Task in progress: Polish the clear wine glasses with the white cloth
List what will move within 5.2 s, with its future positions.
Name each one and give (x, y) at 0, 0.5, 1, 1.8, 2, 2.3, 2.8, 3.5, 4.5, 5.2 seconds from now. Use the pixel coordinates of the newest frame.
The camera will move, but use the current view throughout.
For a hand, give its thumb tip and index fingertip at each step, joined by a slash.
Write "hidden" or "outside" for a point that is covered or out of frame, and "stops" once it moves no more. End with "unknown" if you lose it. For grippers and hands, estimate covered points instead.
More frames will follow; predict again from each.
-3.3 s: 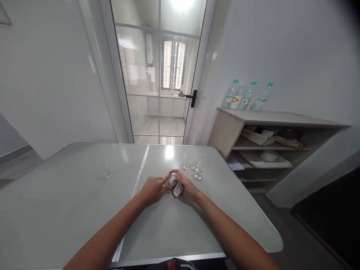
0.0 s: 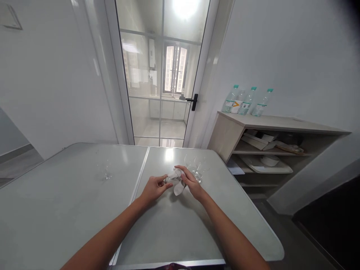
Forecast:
white cloth: (177, 181) (179, 188) (178, 189) (178, 186) (177, 184) (182, 180) (179, 182) (173, 180) (177, 170) (178, 187)
left hand: (173, 184)/(171, 184) (172, 187)/(170, 178) (172, 191)/(171, 179) (167, 185)/(170, 175) (166, 185)/(169, 175) (170, 184)/(166, 188) (170, 185)/(165, 190) (170, 190)/(167, 191) (171, 179)/(167, 188) (171, 189)/(170, 187)
right hand: (181, 174)/(175, 168) (179, 174)/(174, 172) (178, 176)/(171, 174) (181, 172)/(176, 172) (180, 172)/(175, 173) (184, 170)/(180, 169) (178, 177)/(175, 173) (180, 177)/(172, 174) (179, 181)/(169, 177) (176, 175)/(176, 180)

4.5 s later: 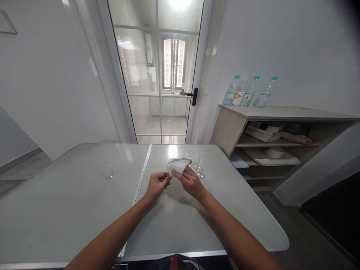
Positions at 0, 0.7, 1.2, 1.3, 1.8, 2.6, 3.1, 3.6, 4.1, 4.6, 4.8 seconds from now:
white cloth: (178, 167) (180, 182) (182, 185) (176, 189) (176, 191) (178, 184) (180, 181) (182, 170) (182, 163) (182, 175) (184, 179)
clear wine glass: (173, 171) (175, 181) (175, 175) (172, 168) (171, 167) (176, 174) (174, 170) (173, 169) (173, 169) (179, 182) (181, 185)
left hand: (173, 175)/(169, 184) (174, 185)/(173, 183) (173, 180)/(172, 181) (170, 175)/(169, 177) (168, 174)/(167, 174) (173, 178)/(172, 181) (172, 176)/(168, 183) (173, 174)/(170, 182) (170, 176)/(168, 183) (175, 187)/(172, 189) (175, 189)/(173, 187)
right hand: (181, 177)/(170, 173) (178, 171)/(178, 176) (179, 169)/(177, 173) (175, 173)/(174, 173) (182, 187)/(172, 189) (178, 175)/(179, 171) (182, 169)/(179, 173) (182, 174)/(181, 164) (178, 175)/(172, 175) (180, 176)/(180, 180) (181, 173)/(178, 177)

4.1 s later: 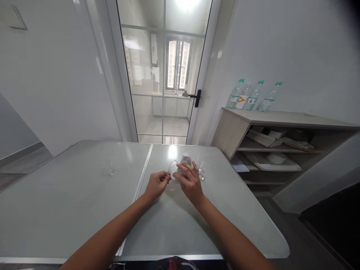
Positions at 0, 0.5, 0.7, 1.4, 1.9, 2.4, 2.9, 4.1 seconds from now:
white cloth: (184, 164) (184, 176) (185, 180) (178, 177) (177, 177) (176, 183) (174, 179) (177, 187)
clear wine glass: (174, 170) (180, 183) (182, 186) (173, 169) (170, 170) (173, 170) (169, 173) (170, 172)
left hand: (171, 177)/(168, 183) (176, 188)/(173, 190) (175, 190)/(174, 188) (175, 175)/(176, 183) (175, 176)/(178, 182) (173, 173)/(175, 170) (172, 174)/(168, 167) (172, 175)/(170, 166)
right hand: (180, 176)/(173, 176) (181, 177)/(180, 181) (182, 174)/(180, 178) (178, 176)/(180, 173) (177, 180)/(176, 178) (173, 182)/(176, 179) (174, 185)/(176, 181) (174, 187)/(174, 181)

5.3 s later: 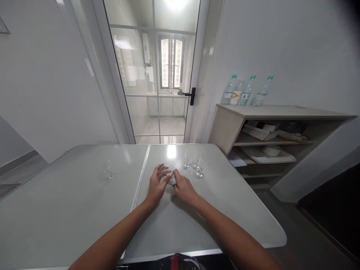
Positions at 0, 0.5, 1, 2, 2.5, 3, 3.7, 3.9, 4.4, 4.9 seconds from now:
white cloth: (173, 178) (174, 183) (174, 181) (173, 185) (179, 177) (179, 186) (177, 184) (176, 183) (178, 182) (177, 184)
clear wine glass: (165, 173) (166, 172) (164, 173) (166, 170) (171, 178) (177, 187) (174, 184) (173, 183) (172, 180) (173, 179)
left hand: (171, 175)/(165, 165) (169, 174)/(165, 164) (168, 178)/(160, 164) (168, 176)/(165, 163) (173, 184)/(169, 167) (176, 192)/(179, 180) (172, 188)/(174, 177) (173, 187)/(173, 175) (173, 186)/(171, 173) (174, 186)/(172, 171)
right hand: (175, 184)/(173, 179) (172, 184)/(172, 180) (177, 171)/(177, 173) (173, 177)/(173, 181) (180, 170)/(180, 171) (177, 179)/(179, 178) (177, 178)/(178, 175) (174, 180)/(176, 178) (179, 179)/(178, 177) (176, 181)/(177, 177)

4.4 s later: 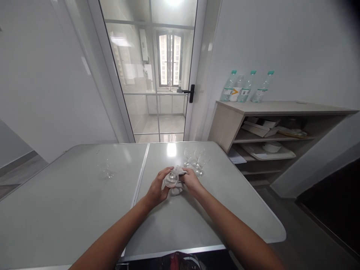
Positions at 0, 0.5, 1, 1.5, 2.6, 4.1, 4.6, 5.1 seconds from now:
white cloth: (177, 180) (176, 183) (178, 182) (178, 192) (185, 192) (174, 175) (173, 185) (173, 176)
clear wine glass: (171, 178) (170, 178) (167, 175) (162, 167) (188, 162) stops
left hand: (172, 185)/(169, 171) (172, 184)/(170, 170) (171, 182)/(168, 167) (166, 172)/(159, 159) (170, 173)/(168, 167) (169, 170)/(170, 171) (166, 170)/(168, 174) (166, 169)/(167, 172)
right hand: (179, 178)/(177, 175) (176, 179)/(176, 175) (175, 178)/(176, 176) (176, 187)/(170, 184) (184, 185)/(183, 173) (180, 168)/(176, 168) (178, 170)/(177, 170) (179, 170)/(179, 166)

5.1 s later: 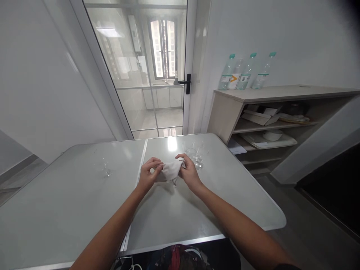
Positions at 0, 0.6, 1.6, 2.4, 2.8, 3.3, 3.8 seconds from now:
white cloth: (170, 171) (167, 173) (165, 188) (166, 184) (174, 163) (167, 173) (167, 176)
clear wine glass: (105, 167) (105, 167) (105, 167) (110, 163) (160, 169) (162, 173) (163, 176)
left hand: (163, 165)/(164, 168) (158, 162)/(160, 162) (149, 157)/(149, 155) (122, 161)/(114, 155) (164, 174)/(161, 160) (165, 177)/(164, 165) (164, 181)/(165, 170)
right hand: (177, 165)/(177, 160) (179, 163)/(177, 159) (166, 180)/(169, 178) (168, 171)/(169, 174) (174, 164)/(174, 164) (166, 176)/(163, 164) (171, 176)/(164, 166)

